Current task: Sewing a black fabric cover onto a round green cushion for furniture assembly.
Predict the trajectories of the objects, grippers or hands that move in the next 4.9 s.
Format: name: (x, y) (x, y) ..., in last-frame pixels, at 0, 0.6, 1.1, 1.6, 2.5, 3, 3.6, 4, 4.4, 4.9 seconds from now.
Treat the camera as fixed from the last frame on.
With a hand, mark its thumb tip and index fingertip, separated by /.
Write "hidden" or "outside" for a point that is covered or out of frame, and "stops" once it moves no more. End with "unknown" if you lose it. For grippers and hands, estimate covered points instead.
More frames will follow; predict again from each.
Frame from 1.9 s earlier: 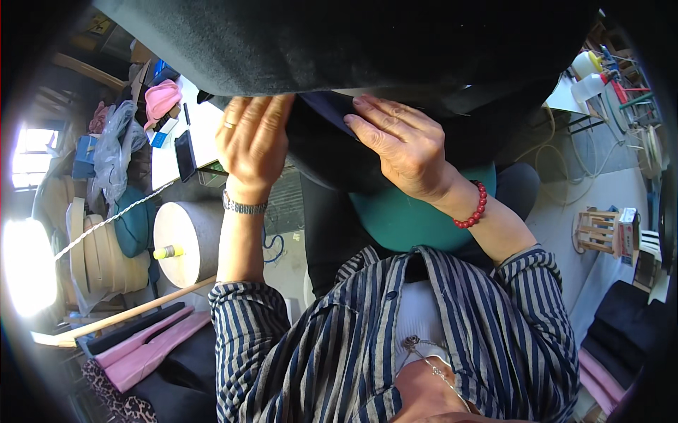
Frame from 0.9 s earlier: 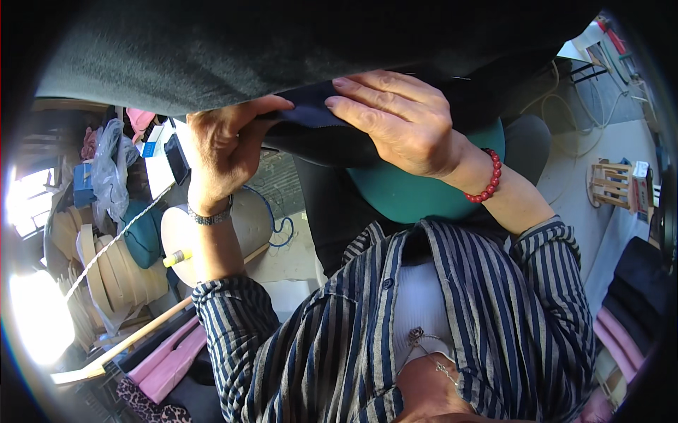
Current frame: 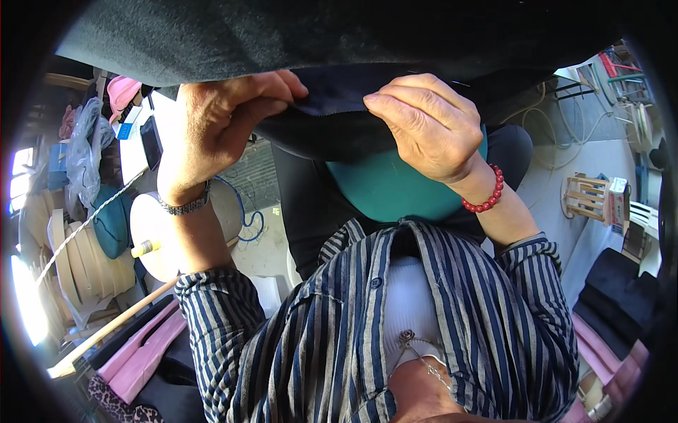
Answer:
black fabric cover: (344, 55) (353, 60) (363, 59) (359, 57) (352, 59) (351, 56) (353, 49) (352, 49) (356, 49) (351, 51)
left hand: (276, 101)/(292, 98) (302, 108)/(301, 70) (304, 109)/(302, 66) (306, 96)/(303, 64) (295, 81)/(293, 59) (293, 68)/(290, 51) (279, 50)/(274, 42) (285, 42)/(286, 33) (289, 48)/(285, 39) (287, 66)/(293, 54)
right hand: (378, 102)/(373, 96) (399, 80)/(396, 68) (401, 84)/(395, 64) (388, 77)/(386, 65) (393, 66)/(397, 55) (394, 65)/(397, 53) (395, 47)/(404, 45) (396, 48)/(404, 46) (401, 48)/(405, 48) (406, 64)/(402, 65)

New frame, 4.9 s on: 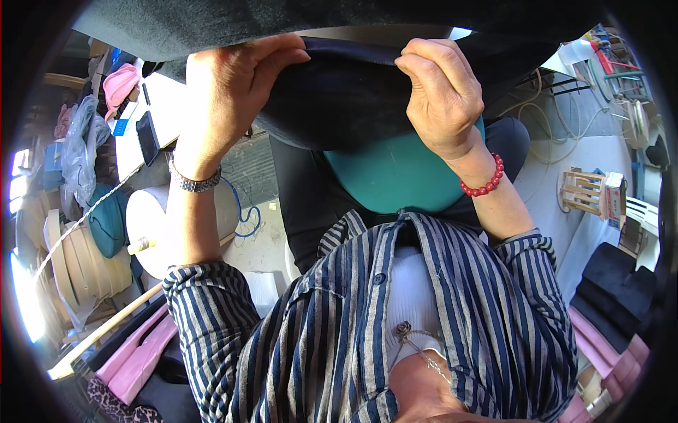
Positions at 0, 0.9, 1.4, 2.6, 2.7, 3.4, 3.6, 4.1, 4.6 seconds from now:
black fabric cover: (355, 42) (365, 42) (362, 44) (361, 47) (363, 47) (362, 37) (359, 41) (367, 48) (379, 53)
left hand: (291, 56)/(297, 44) (316, 66)/(307, 36) (300, 61)/(310, 46) (298, 70)/(315, 56) (298, 71)/(313, 57) (280, 88)/(304, 73) (266, 99)/(294, 83) (328, 123)/(320, 83) (353, 121)/(363, 72)

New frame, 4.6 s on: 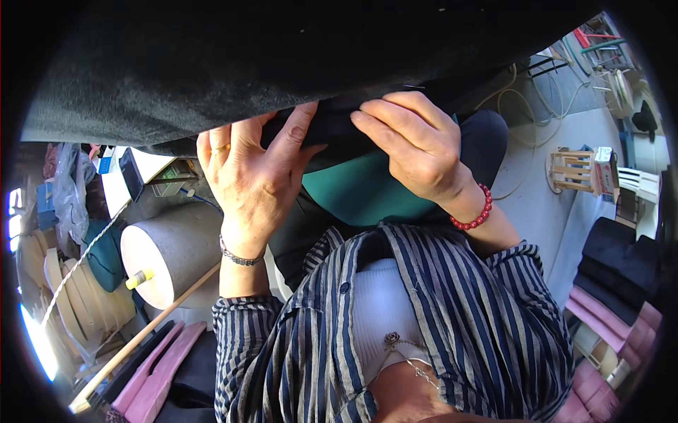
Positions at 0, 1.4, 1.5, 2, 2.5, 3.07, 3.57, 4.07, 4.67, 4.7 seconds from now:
black fabric cover: (328, 74) (322, 76) (323, 76) (334, 63) (339, 61) (346, 64) (342, 67) (348, 68) (354, 67) (355, 67)
left hand: (314, 146)/(313, 98) (310, 145)/(307, 93) (310, 145)/(308, 93) (315, 136)/(332, 90) (312, 138)/(329, 96) (308, 132)/(326, 96) (309, 135)/(325, 97) (304, 138)/(334, 92) (339, 132)/(363, 84) (337, 132)/(361, 85)
right hand: (377, 124)/(365, 114) (363, 97)/(357, 88) (363, 96)/(358, 89) (399, 115)/(370, 97) (438, 87)/(442, 76) (425, 74)/(428, 76) (432, 76)/(431, 78) (430, 76)/(429, 78) (440, 67)/(435, 61) (441, 67)/(437, 61)

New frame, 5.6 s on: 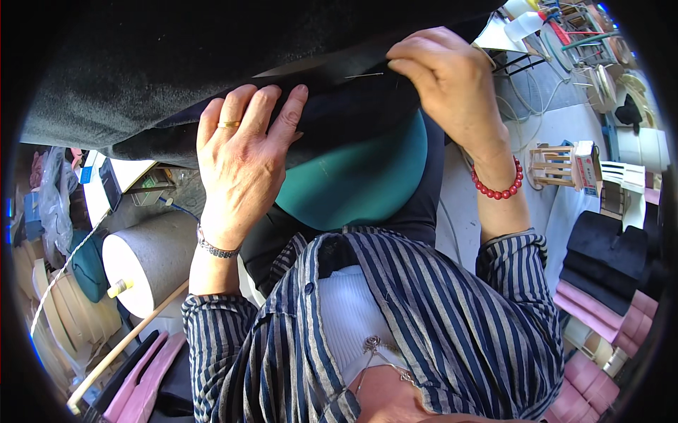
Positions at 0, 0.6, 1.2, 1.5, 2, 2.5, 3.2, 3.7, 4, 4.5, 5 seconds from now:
black fabric cover: (307, 61) (288, 53) (259, 55) (267, 57) (262, 59) (265, 62) (271, 64) (272, 49) (242, 27) (249, 56) (246, 61)
long metal pin: (363, 75) (363, 75) (363, 75) (363, 75) (324, 77) (326, 77) (396, 65) (478, 63) (433, 50) hidden hidden
left hand: (288, 132)/(303, 87) (272, 132)/(287, 87) (264, 131)/(279, 88) (266, 136)/(279, 95) (256, 136)/(267, 96) (254, 139)/(289, 87) (273, 135)/(303, 91) (269, 135)/(292, 93) (248, 150)/(277, 94) (241, 151)/(278, 95) (256, 138)/(273, 85)
right hand: (398, 61)/(396, 56) (380, 21)/(378, 14) (362, 23)/(371, 25) (358, 64)/(355, 60) (340, 71)/(342, 65) (339, 76)/(341, 71) (428, 59)/(428, 58) (468, 77)/(470, 79) (430, 54)/(431, 55) (452, 27)/(450, 22) (341, 73)/(330, 60)

